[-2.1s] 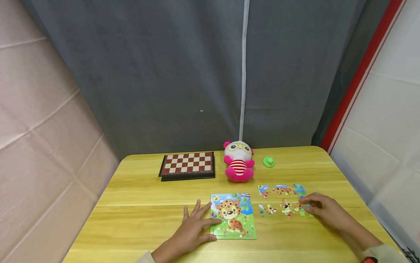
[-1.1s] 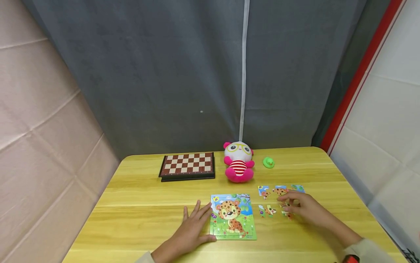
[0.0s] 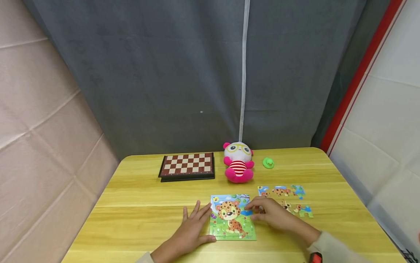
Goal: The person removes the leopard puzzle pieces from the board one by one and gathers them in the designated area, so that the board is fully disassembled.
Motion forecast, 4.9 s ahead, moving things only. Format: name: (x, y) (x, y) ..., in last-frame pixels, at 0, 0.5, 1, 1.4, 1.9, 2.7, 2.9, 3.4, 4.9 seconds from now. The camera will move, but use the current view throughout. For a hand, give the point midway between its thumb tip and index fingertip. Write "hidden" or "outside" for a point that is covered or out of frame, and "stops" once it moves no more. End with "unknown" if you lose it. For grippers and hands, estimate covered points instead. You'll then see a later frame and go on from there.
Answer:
green grass corner puzzle piece: (219, 231) (219, 231) (219, 231) (219, 231) (219, 231) (219, 227) (219, 226) (220, 227) (251, 225)
right hand: (248, 215) (230, 221) (220, 227) (218, 228) (218, 229) (218, 229) (218, 227) (219, 223) (251, 220)

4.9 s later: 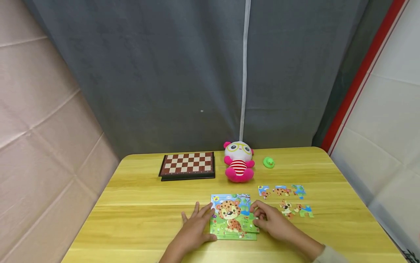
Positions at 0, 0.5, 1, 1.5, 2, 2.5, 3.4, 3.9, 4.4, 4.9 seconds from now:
green grass corner puzzle piece: (251, 225) (267, 229) (270, 231) stops
right hand: (251, 219) (266, 224) (269, 227) (269, 229) (268, 226) (255, 224) (228, 225) (225, 230) stops

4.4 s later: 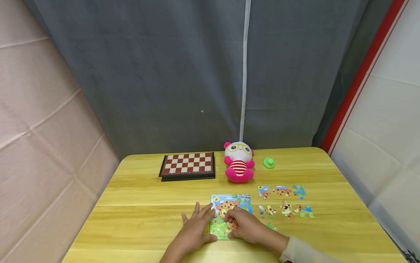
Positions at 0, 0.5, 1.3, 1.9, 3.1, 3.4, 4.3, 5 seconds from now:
leopard body puzzle piece: (232, 228) (231, 228) (231, 226) (232, 228) (252, 229) (266, 231) (289, 232) (290, 233)
right hand: (226, 234) (226, 233) (225, 228) (226, 226) (247, 224) (261, 224) (284, 228) (286, 230)

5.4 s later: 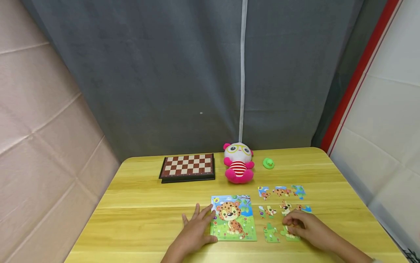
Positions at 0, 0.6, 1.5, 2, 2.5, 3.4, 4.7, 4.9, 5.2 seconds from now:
green puzzle piece with leopard tail: (247, 230) (247, 230) (247, 230) (247, 230) (247, 230) (248, 228) (274, 227) (281, 228) (294, 230)
right hand: (286, 230) (278, 226) (247, 223) (237, 229) (238, 232) (242, 225) (271, 221) (278, 223) (291, 223)

